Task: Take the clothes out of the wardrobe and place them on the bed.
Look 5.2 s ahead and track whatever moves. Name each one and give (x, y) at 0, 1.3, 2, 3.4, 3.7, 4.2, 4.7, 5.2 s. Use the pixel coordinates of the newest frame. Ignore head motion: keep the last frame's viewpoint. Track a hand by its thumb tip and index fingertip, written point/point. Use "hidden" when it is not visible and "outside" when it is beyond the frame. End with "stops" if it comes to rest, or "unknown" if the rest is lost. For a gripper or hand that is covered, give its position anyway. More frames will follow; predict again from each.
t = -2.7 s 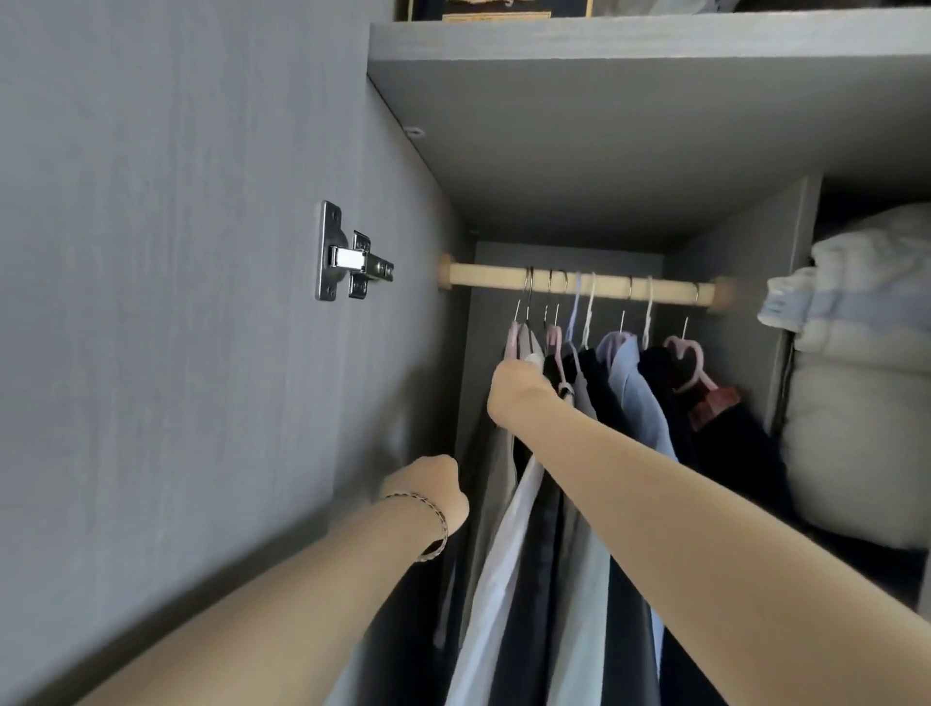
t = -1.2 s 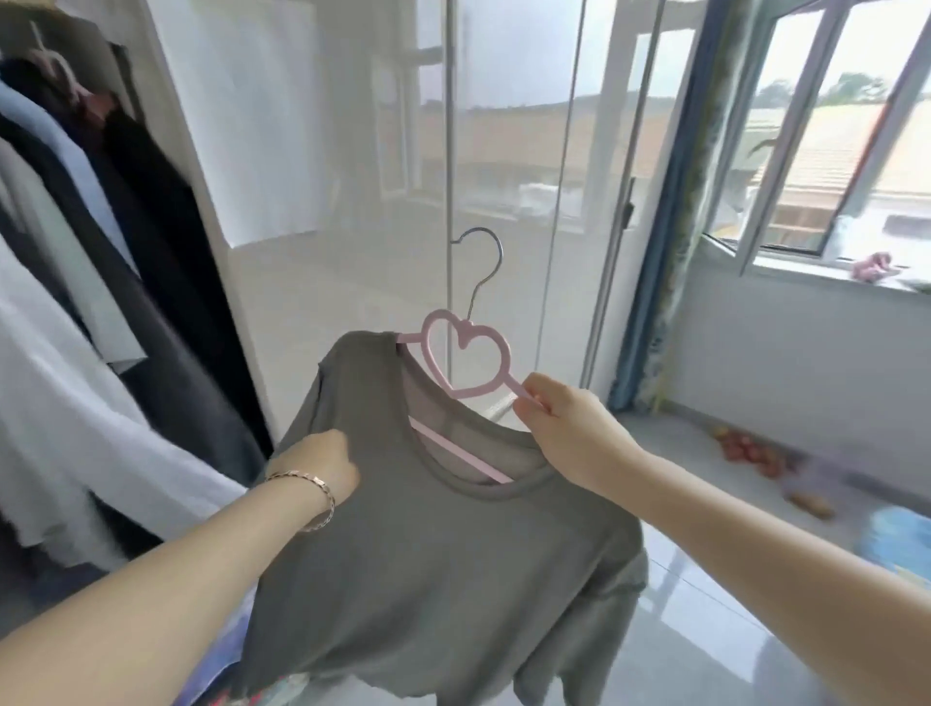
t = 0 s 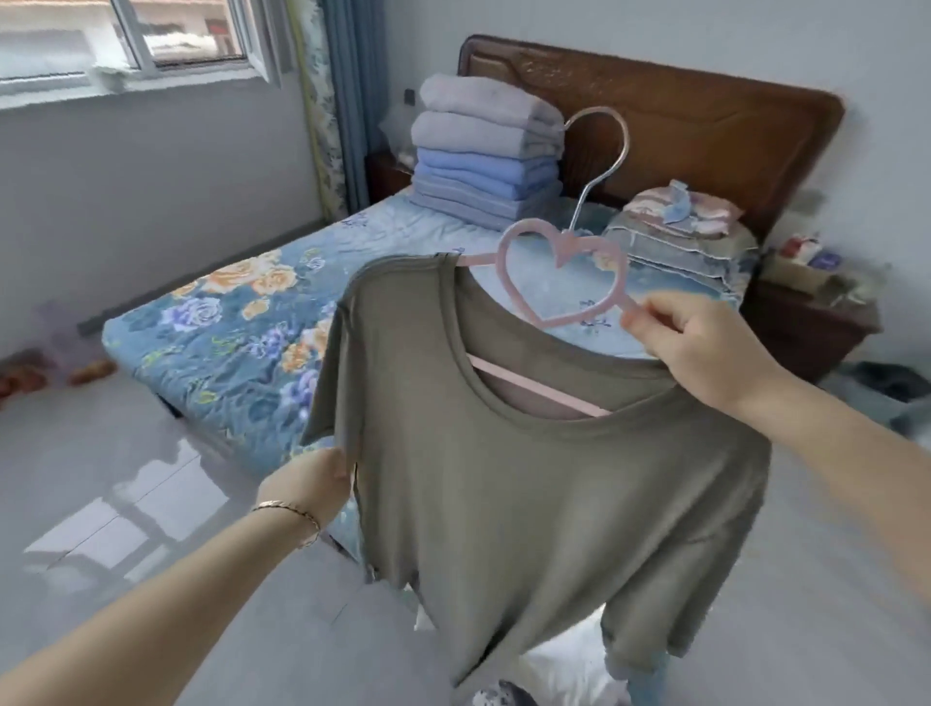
olive top on pink heart hanger: (524, 495) (574, 490) hidden hidden hidden hidden hidden hidden
left hand: (327, 473)/(335, 479) (496, 410)/(496, 420) outside unknown
right hand: (608, 311)/(648, 349) (603, 401)/(592, 392) (106, 498)/(107, 511) unknown

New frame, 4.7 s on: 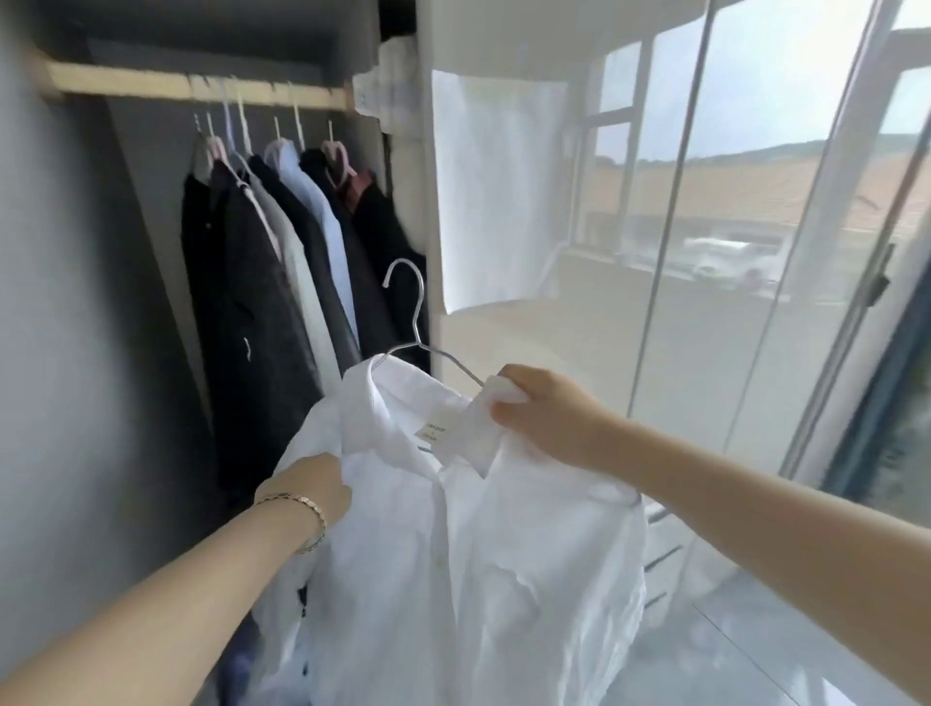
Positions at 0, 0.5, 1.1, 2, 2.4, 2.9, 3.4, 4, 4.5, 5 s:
white button-up shirt on wire hanger: (451, 582) outside hidden hidden hidden hidden hidden hidden hidden hidden
left hand: (338, 479)/(341, 494) outside unknown
right hand: (507, 410)/(510, 419) outside unknown

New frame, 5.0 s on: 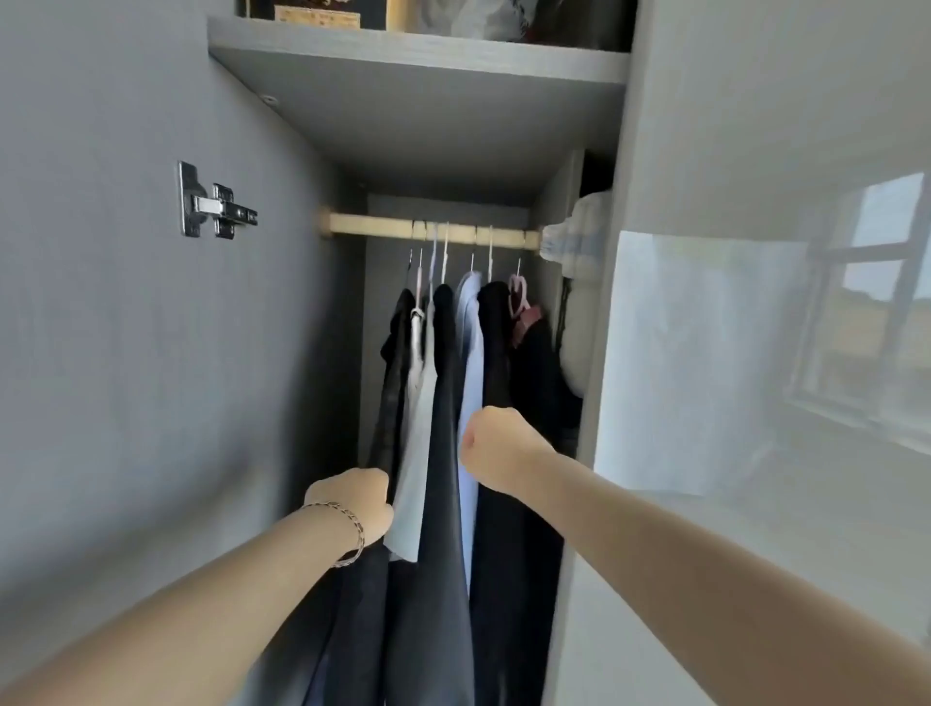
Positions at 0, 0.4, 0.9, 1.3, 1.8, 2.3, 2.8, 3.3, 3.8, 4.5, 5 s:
black satin shirt with V logo on wire hanger: (381, 437) (381, 437) (397, 424) (408, 488) outside hidden hidden hidden hidden hidden hidden
left hand: (379, 495)/(380, 500) (340, 415)/(342, 422) (329, 409)/(331, 413) (308, 451)/(318, 455) (445, 666)/(445, 688) outside unknown
right hand: (480, 445)/(484, 455) (397, 323)/(408, 314) (398, 298)/(405, 290) (435, 357)/(420, 353) outside/(709, 675) unknown

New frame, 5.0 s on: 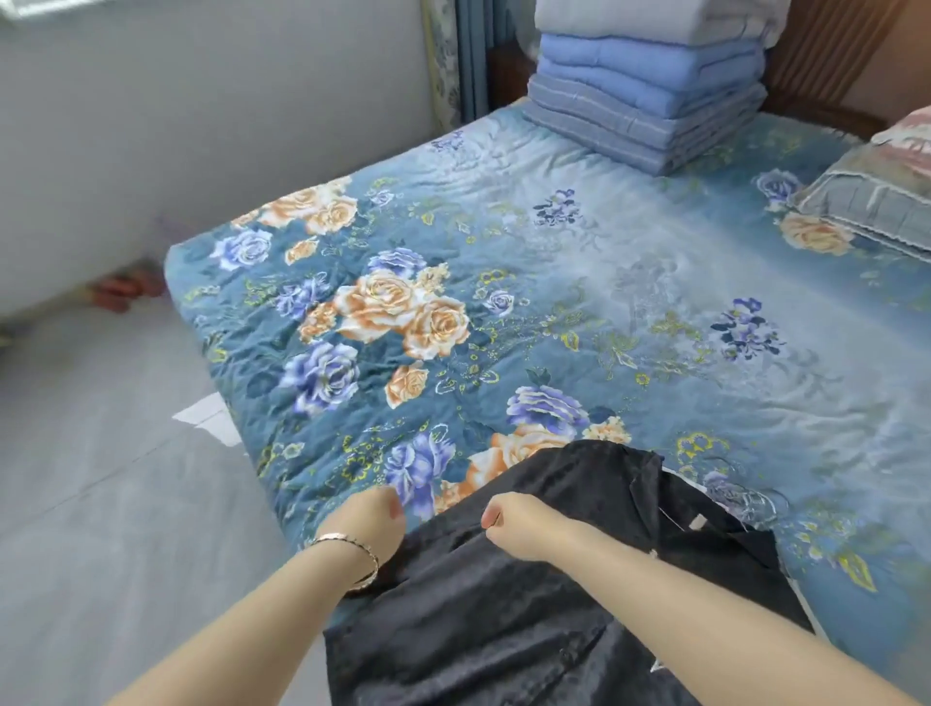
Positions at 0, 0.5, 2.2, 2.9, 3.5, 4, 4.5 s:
left hand: (397, 503)/(402, 518) outside unknown
right hand: (498, 522)/(487, 526) outside unknown

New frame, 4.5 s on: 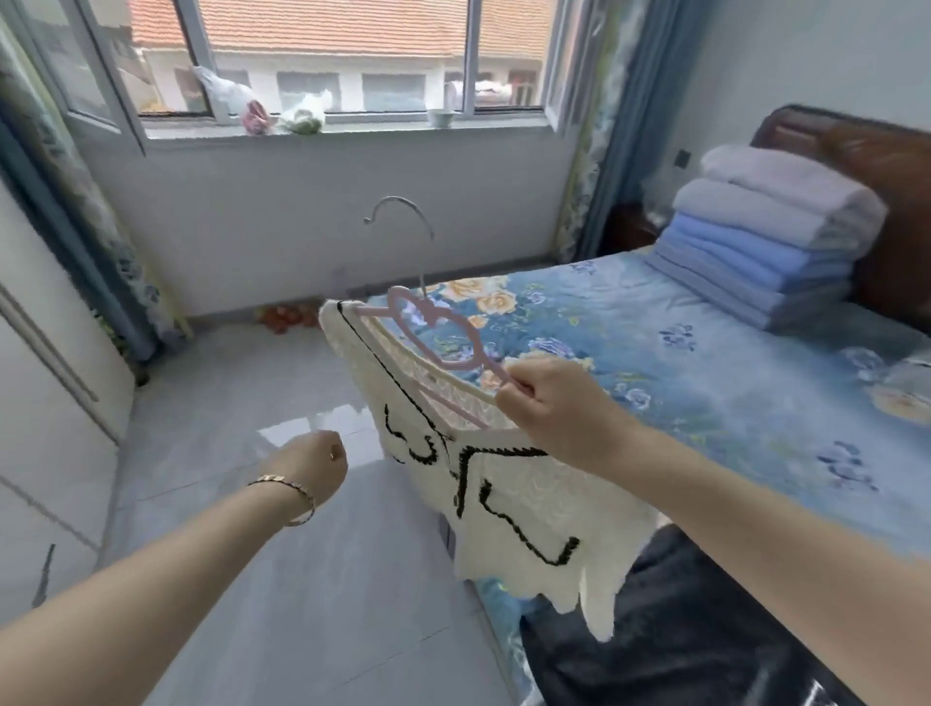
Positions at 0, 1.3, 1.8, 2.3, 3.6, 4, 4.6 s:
cream knit cardigan with black trim on pink heart hanger: (495, 488) (726, 645) (717, 642) (716, 576) hidden hidden hidden
left hand: (331, 448)/(340, 462) (672, 495)/(659, 501) (682, 517)/(686, 530) (594, 481)/(605, 490) unknown
right hand: (500, 387)/(536, 415) (900, 600)/(885, 593) (871, 612)/(865, 599) (662, 492)/(652, 498) unknown

